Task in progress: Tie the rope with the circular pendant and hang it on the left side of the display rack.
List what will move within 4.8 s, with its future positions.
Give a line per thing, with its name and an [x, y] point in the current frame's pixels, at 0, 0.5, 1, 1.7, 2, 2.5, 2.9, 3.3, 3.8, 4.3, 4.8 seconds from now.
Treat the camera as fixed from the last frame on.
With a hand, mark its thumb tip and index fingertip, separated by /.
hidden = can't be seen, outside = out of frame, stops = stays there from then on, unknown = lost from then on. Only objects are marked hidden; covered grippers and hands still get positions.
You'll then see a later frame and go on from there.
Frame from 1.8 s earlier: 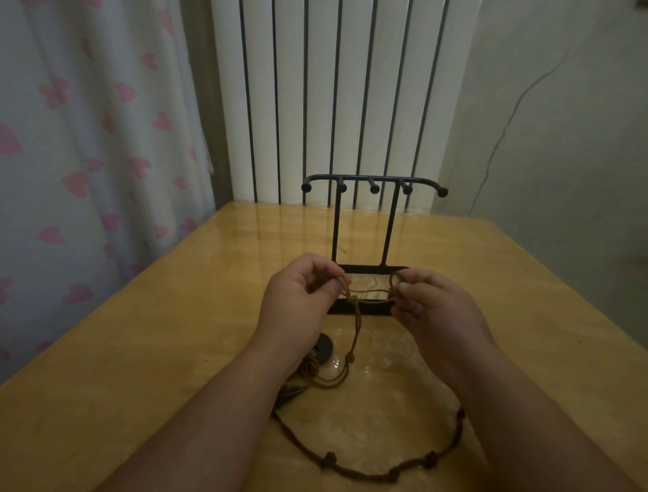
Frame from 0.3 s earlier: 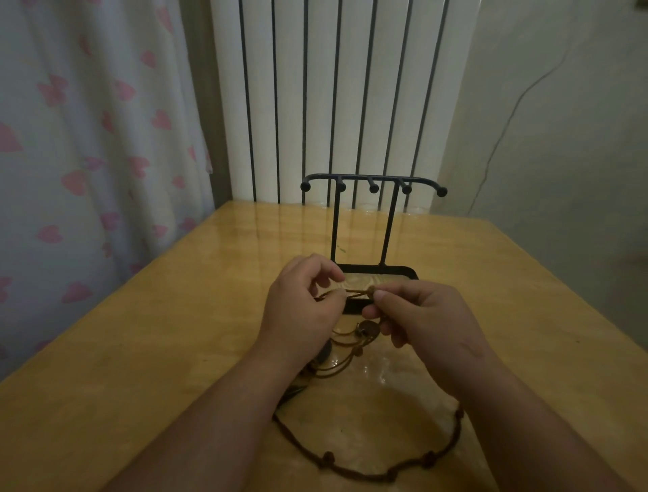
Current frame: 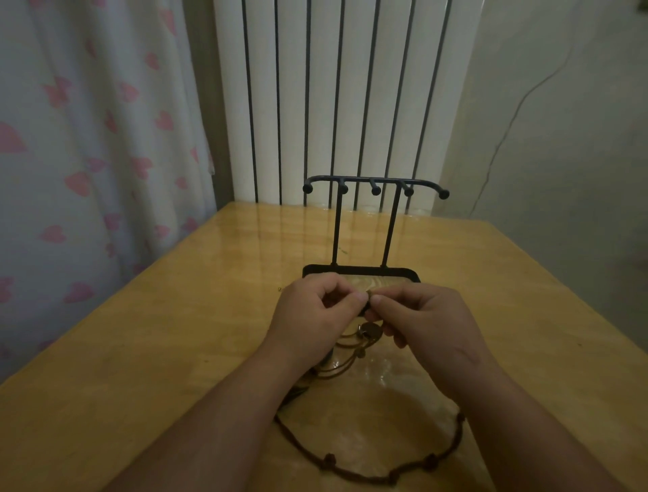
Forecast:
brown cord necklace with circular pendant: [351, 343] [357, 349] [356, 350] [361, 351] [355, 346] [353, 348] [357, 357] [356, 353] [355, 351] stops
left hand: [363, 290]/[368, 302] [363, 300]/[366, 308] [364, 298]/[364, 307] [364, 302]/[369, 312] [362, 293]/[368, 300] [358, 298]/[361, 309] [363, 308]/[364, 320] [361, 305]/[364, 318] [366, 304]/[371, 316] [362, 298]/[369, 313] [357, 301]/[360, 312]
right hand: [375, 293]/[364, 296] [370, 303]/[360, 293] [372, 298]/[363, 296] [375, 312]/[369, 321] [371, 306]/[363, 312] [365, 305]/[361, 302] [360, 311]/[367, 317] [361, 309]/[367, 314] [364, 311]/[371, 318] [368, 303]/[369, 313] [365, 305]/[360, 302]

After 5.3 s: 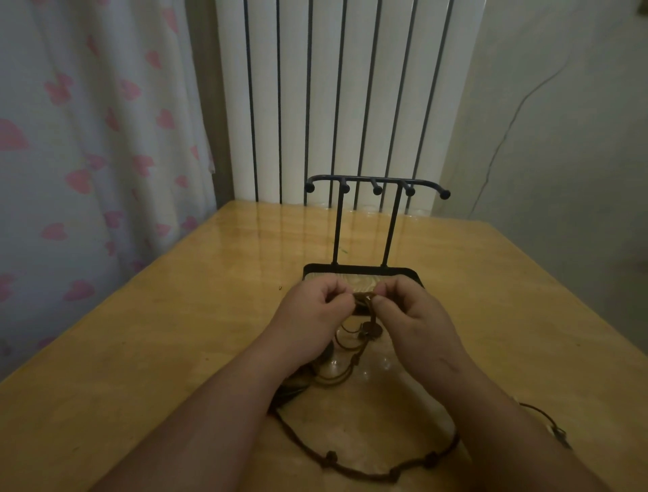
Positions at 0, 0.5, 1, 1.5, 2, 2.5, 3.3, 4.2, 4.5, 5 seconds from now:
brown cord necklace with circular pendant: [351, 343] [351, 343] [353, 336] [354, 332] [353, 331] [347, 334] [353, 338] [353, 321] [359, 325] [345, 329]
left hand: [356, 292]/[359, 305] [360, 291]/[362, 307] [356, 286]/[362, 302] [349, 287]/[357, 304] [344, 287]/[355, 299] [342, 291]/[337, 273] [355, 291]/[368, 292] [348, 293]/[364, 283] [347, 293]/[363, 297] [337, 279]/[348, 279]
right hand: [373, 295]/[367, 299] [368, 300]/[362, 300] [385, 290]/[378, 283] [401, 272]/[387, 265] [390, 284]/[387, 281] [378, 298]/[371, 293] [388, 304]/[382, 321] [416, 271]/[405, 277] [410, 266]/[419, 290] [415, 285]/[403, 281]

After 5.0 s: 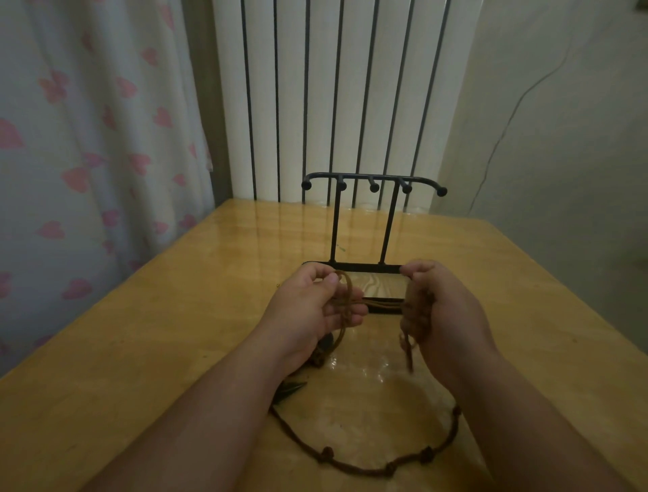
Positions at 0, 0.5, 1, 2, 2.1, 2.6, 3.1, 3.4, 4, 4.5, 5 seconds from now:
brown cord necklace with circular pendant: [342, 327] [331, 327] [321, 330] [318, 318] [328, 317] [349, 329] [342, 346] [353, 349] stops
left hand: [334, 276]/[345, 277] [331, 270]/[354, 271] [294, 254]/[317, 256] [302, 252]/[320, 246] [324, 264]/[343, 255] [353, 283]/[356, 273] [342, 277]/[357, 274] [349, 282]/[360, 273] [338, 277]/[350, 268] [331, 279]/[341, 261] [359, 288]/[365, 284]
right hand: [412, 282]/[399, 278] [411, 296]/[401, 284] [378, 339]/[363, 292] [401, 281]/[389, 290] [397, 277]/[384, 283] [381, 277]/[367, 279] [381, 298]/[382, 309] [385, 288]/[362, 298] [366, 304]/[358, 297] [369, 290]/[361, 299] [372, 284]/[358, 296]

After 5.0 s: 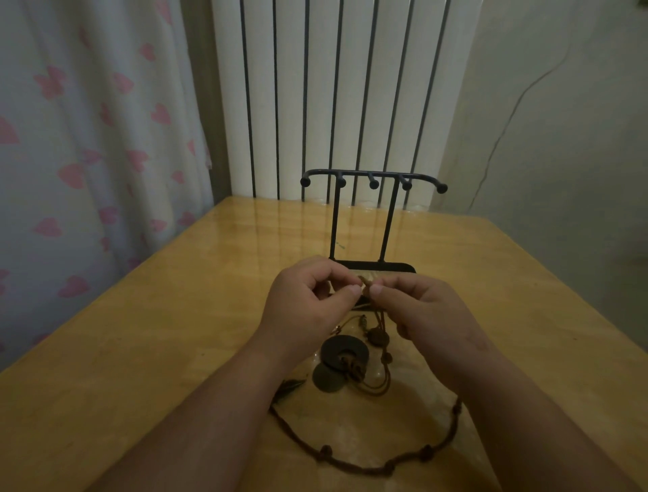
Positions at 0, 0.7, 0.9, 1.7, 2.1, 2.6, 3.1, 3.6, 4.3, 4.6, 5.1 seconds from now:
left hand: [358, 285]/[364, 282] [362, 289]/[366, 283] [362, 292]/[370, 290] [356, 301]/[359, 304] [357, 305]/[360, 309] [357, 301]/[360, 305] [358, 302]/[362, 307] [359, 302]/[362, 307] [356, 300]/[359, 310] [357, 304]/[360, 313] [352, 309]/[354, 315]
right hand: [371, 281]/[357, 293] [367, 286]/[360, 300] [365, 292]/[362, 303] [362, 298]/[357, 310] [362, 301]/[359, 313] [363, 300]/[362, 312] [362, 302]/[359, 314] [363, 302]/[360, 313] [359, 301]/[361, 300] [358, 307]/[357, 310] [352, 310]/[350, 307]

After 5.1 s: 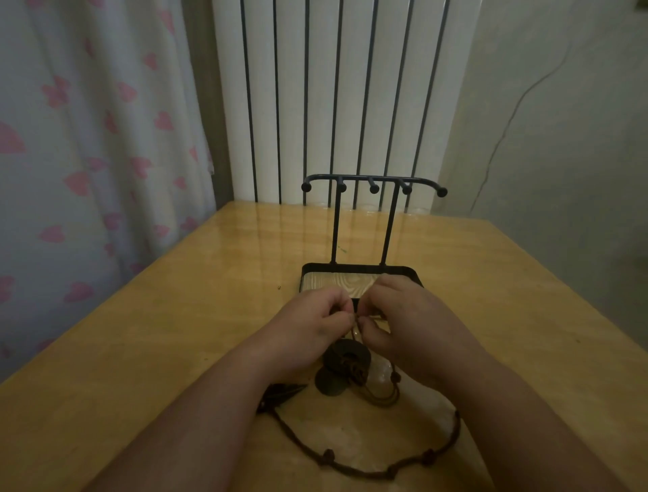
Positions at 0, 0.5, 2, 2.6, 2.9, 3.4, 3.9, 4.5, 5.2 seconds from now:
left hand: [354, 313]/[356, 319] [352, 310]/[356, 321] [357, 302]/[362, 314] [353, 303]/[356, 313] [355, 306]/[358, 316] [355, 304]/[359, 314] [355, 304]/[361, 315] [355, 301]/[363, 315] [359, 299]/[363, 311]
right hand: [353, 314]/[352, 311] [352, 313]/[356, 312] [360, 305]/[363, 309] [357, 309]/[356, 307] [355, 308]/[355, 305] [354, 306]/[357, 306] [356, 308]/[362, 310] [359, 304]/[366, 308] [362, 301]/[364, 306]

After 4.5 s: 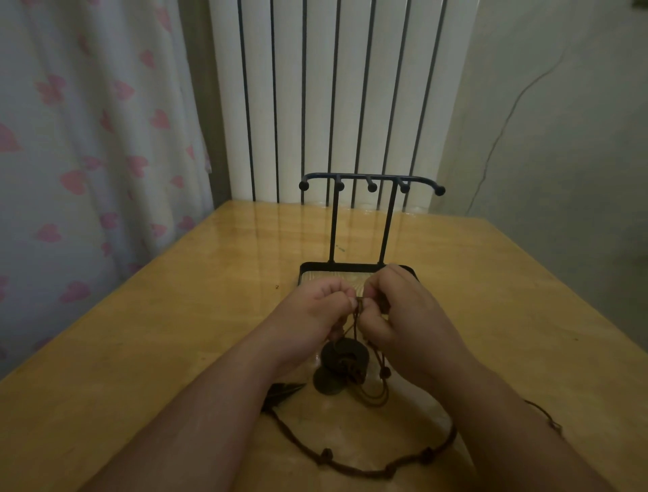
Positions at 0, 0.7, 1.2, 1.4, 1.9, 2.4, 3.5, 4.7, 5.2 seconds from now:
left hand: [353, 300]/[360, 313] [356, 298]/[361, 310] [354, 302]/[359, 308] [355, 301]/[360, 309] [357, 303]/[362, 314] [357, 298]/[364, 308] [351, 293]/[358, 306] [353, 290]/[358, 296] [350, 292]/[354, 302]
right hand: [357, 303]/[364, 307] [360, 300]/[362, 304] [357, 309]/[352, 306] [356, 311]/[352, 308] [357, 312]/[361, 311] [360, 307]/[365, 308] [361, 296]/[361, 299] [366, 290]/[359, 293] [360, 298]/[357, 293]

